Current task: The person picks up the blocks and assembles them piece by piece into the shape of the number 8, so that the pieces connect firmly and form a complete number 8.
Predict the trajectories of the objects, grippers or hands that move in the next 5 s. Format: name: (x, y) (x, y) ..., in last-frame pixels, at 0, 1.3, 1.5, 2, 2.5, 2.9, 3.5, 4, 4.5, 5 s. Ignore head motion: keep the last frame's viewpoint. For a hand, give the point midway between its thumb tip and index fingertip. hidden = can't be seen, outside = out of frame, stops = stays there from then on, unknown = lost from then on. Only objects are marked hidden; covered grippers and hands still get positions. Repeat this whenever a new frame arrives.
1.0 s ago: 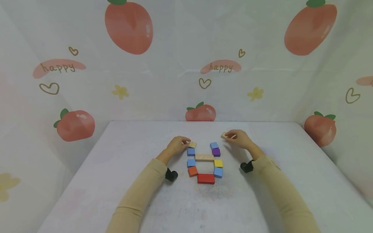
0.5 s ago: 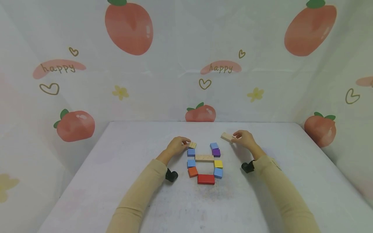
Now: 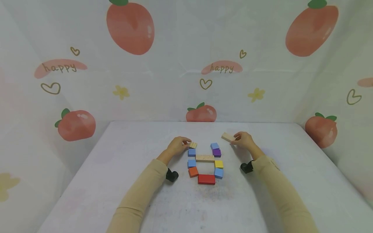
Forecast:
plain wooden rectangular block: (228, 137) (223, 135) (221, 135) (216, 135) (211, 135) (207, 136) (204, 138) stops
right hand: (232, 140) (227, 138) (225, 138) (219, 137) (214, 137) (211, 138) (208, 139) (207, 141) stops

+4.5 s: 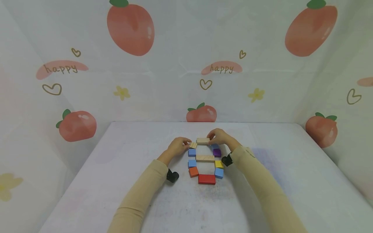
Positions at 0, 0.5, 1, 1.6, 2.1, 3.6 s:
right hand: (207, 142) (206, 143) (205, 142) (205, 142) (206, 143) (214, 144)

